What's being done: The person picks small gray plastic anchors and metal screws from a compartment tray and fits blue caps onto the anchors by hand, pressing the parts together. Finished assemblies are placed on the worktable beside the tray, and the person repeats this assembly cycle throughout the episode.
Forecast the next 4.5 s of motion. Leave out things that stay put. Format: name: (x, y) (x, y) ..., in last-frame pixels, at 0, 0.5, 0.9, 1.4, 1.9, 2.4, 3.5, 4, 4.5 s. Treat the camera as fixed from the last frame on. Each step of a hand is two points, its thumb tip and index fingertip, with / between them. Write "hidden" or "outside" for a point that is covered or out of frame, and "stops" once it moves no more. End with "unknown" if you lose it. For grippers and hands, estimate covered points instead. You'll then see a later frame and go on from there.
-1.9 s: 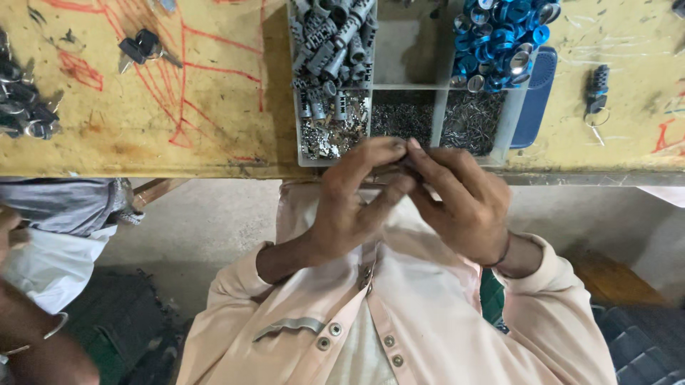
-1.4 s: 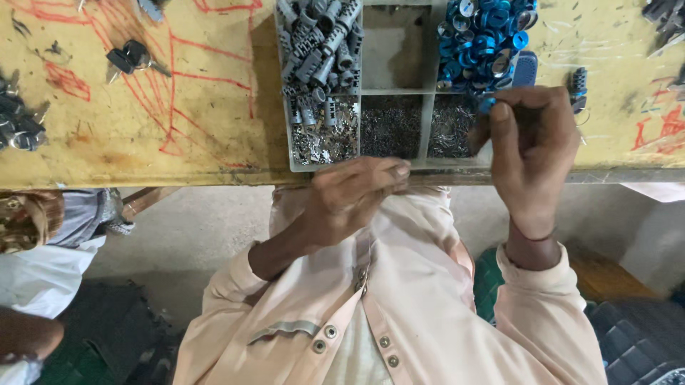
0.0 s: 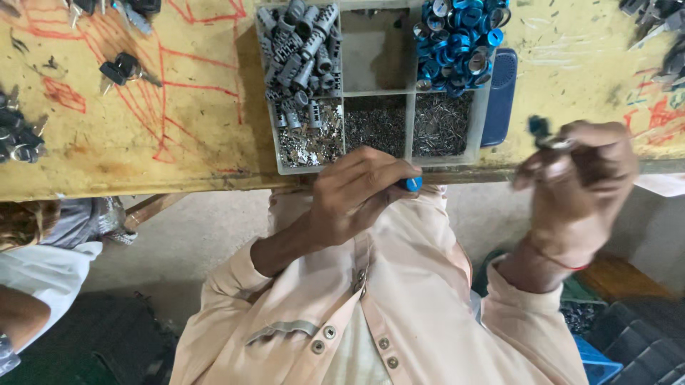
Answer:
gray lock cylinder: (401, 183) (394, 160) (388, 171) (386, 160) (409, 172) hidden hidden hidden hidden
blue cap: (413, 183) (403, 176) (396, 172) (397, 160) (418, 172) hidden hidden hidden hidden
black keys on a ring with a capped cylinder: (549, 137) (412, 143) (399, 160) (391, 141) (458, 186) hidden hidden hidden hidden
left hand: (409, 192)/(413, 166) (383, 171)/(391, 149) (388, 179)/(390, 165) (396, 174)/(392, 155) (367, 180)/(357, 187) (325, 139)/(320, 133) (329, 146)/(333, 130) (385, 140)/(390, 128) (384, 144)/(391, 135)
right hand: (544, 148)/(561, 140) (419, 154)/(437, 152) (419, 162)/(428, 163) (392, 185)/(410, 151) (440, 199)/(417, 140) (378, 144)/(384, 131) (380, 137)/(389, 127) (408, 133)/(403, 132) (400, 139)/(393, 136)

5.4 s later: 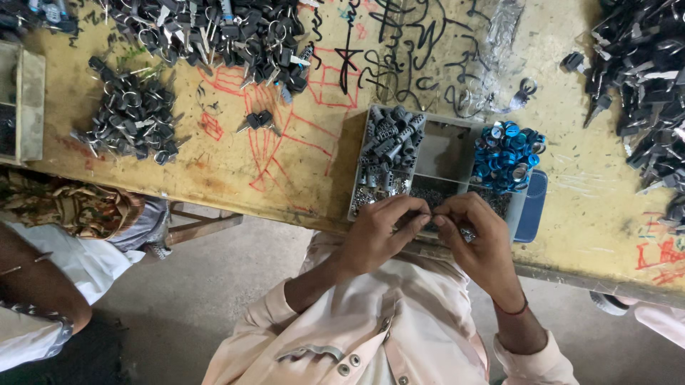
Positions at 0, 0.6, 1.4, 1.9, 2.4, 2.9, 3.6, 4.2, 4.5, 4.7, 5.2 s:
gray lock cylinder: (387, 183) (387, 183) (387, 183) (387, 183) (387, 183) (398, 206) (415, 237) (412, 239) (425, 246) stops
blue cap: hidden hidden hidden hidden hidden hidden hidden hidden hidden (513, 179) (433, 248)
left hand: (425, 220)/(425, 211) (423, 224)/(424, 219) (426, 234)/(428, 228) (422, 233)/(426, 227) (423, 243)/(427, 239) (405, 268)/(407, 263) (402, 246)/(401, 244) (410, 244)/(401, 239) (420, 260)/(423, 245) (421, 257)/(424, 247) (410, 261)/(419, 248)
right hand: (439, 219)/(441, 212) (438, 221)/(438, 213) (465, 228)/(472, 223) (438, 242)/(441, 238) (438, 249)/(438, 238) (397, 207)/(400, 194) (424, 243)/(413, 225) (434, 257)/(414, 236) (449, 246)/(454, 230) (517, 187)/(521, 186) (443, 252)/(445, 248)

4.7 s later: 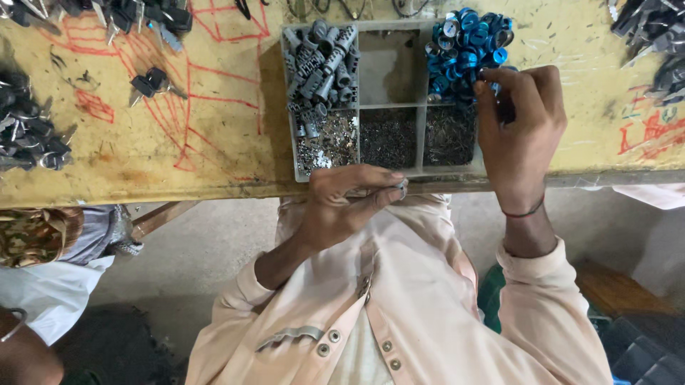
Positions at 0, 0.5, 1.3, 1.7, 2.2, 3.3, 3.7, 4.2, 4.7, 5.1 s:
gray lock cylinder: (398, 186) (395, 181) (383, 175) (395, 182) (398, 170) (418, 198) (403, 181) (389, 173) (569, 78) (574, 82)
blue cap: (482, 81) (406, 181) (391, 177) (401, 186) (405, 173) (428, 201) (412, 182) (395, 174) (483, 134) (573, 94)
black keys on a ring: hidden hidden hidden (592, 35) (580, 110) (441, 163) (492, 152) (421, 173) (563, 105) (567, 117)
left hand: (394, 195)/(395, 183) (384, 201)/(390, 186) (390, 186)/(392, 166) (396, 198)/(402, 178) (400, 183)/(408, 164) (421, 211)/(431, 190) (404, 193)/(416, 171) (384, 183)/(392, 160) (344, 159)/(341, 150) (343, 163)/(331, 160)
right hand: (486, 90)/(492, 88) (418, 182)/(419, 177) unknown

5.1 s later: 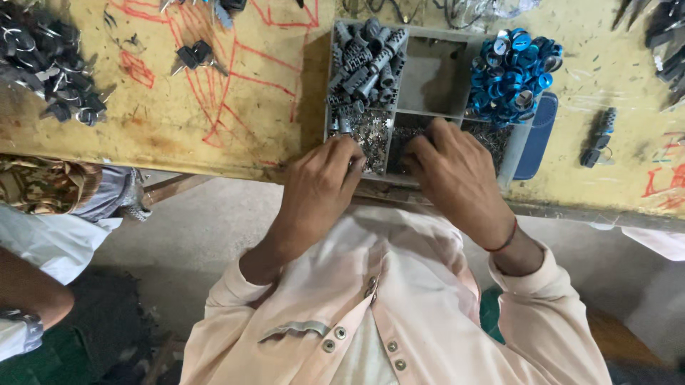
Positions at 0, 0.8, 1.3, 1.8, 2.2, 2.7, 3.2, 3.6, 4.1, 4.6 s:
left hand: (363, 163)/(353, 158) (365, 168)/(361, 162) (369, 167)/(368, 159) (364, 168)/(355, 166) (364, 167)/(354, 163) (365, 164)/(372, 151) (359, 163)/(364, 155) (367, 166)/(365, 159) (412, 187)/(421, 173) (409, 195)/(425, 180)
right hand: (408, 162)/(415, 155) (424, 170)/(428, 161) (428, 163)/(430, 158) (424, 165)/(429, 160) (424, 165)/(428, 160) (423, 164)/(427, 159) (421, 163)/(425, 158) (419, 175)/(421, 170) (432, 188)/(424, 185) (429, 195)/(424, 188)

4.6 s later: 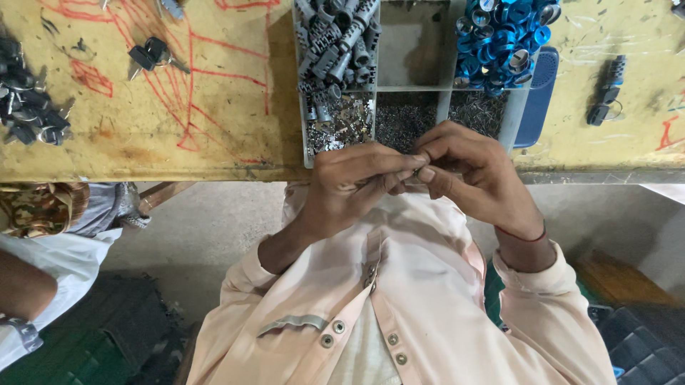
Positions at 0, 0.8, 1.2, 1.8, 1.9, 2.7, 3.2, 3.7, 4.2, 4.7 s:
gray lock cylinder: hidden hidden hidden hidden hidden hidden hidden hidden (406, 149) (407, 166)
left hand: (404, 176)/(419, 159) (402, 184)/(407, 169) (402, 177)/(404, 169) (407, 171)/(407, 162) (406, 171)/(406, 162) (404, 169)/(410, 159) (401, 184)/(406, 175) (379, 190)/(384, 184) (386, 183)/(389, 177) (397, 171)/(389, 170)
right hand: (426, 173)/(419, 166) (418, 185)/(433, 158) (465, 149)/(472, 140) (453, 145)/(461, 137) (461, 142)/(467, 136) (423, 175)/(430, 168) (418, 185)/(420, 175) (393, 162)/(399, 145) (407, 169)/(418, 149) (422, 163)/(414, 152)

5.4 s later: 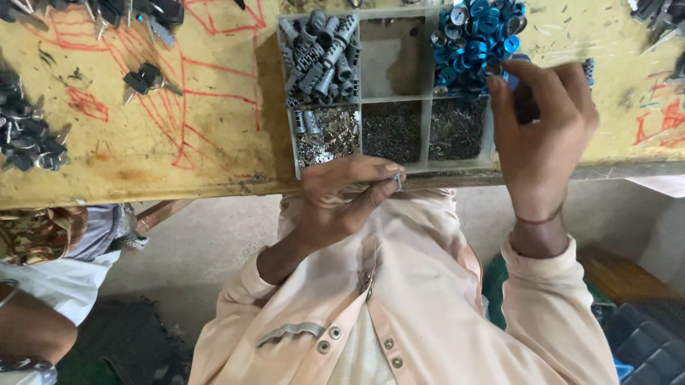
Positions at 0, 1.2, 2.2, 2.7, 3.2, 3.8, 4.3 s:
gray lock cylinder: (589, 71) (589, 71) (412, 132) (414, 119) hidden hidden hidden
blue cap: (586, 83) (586, 83) (419, 144) (417, 132) hidden hidden hidden
black keys on a ring: (578, 107) (578, 107) (427, 163) (406, 150) hidden hidden hidden
gray lock cylinder: (394, 182) (406, 199) (393, 181) (385, 170) hidden hidden hidden
blue cap: (505, 77) (417, 201) (402, 182) (394, 170) hidden hidden hidden
left hand: (391, 186)/(389, 176) (411, 206)/(411, 183) (409, 193)/(404, 167) (399, 183)/(397, 160) (345, 166)/(346, 162) (342, 155)/(332, 151) (357, 171)/(356, 159)
right hand: (490, 88)/(499, 83) (465, 171)/(465, 143) (413, 182)/(457, 160) (400, 208)/(421, 162) (418, 130)/(436, 69) (391, 150)/(393, 140) (399, 145)/(395, 135)

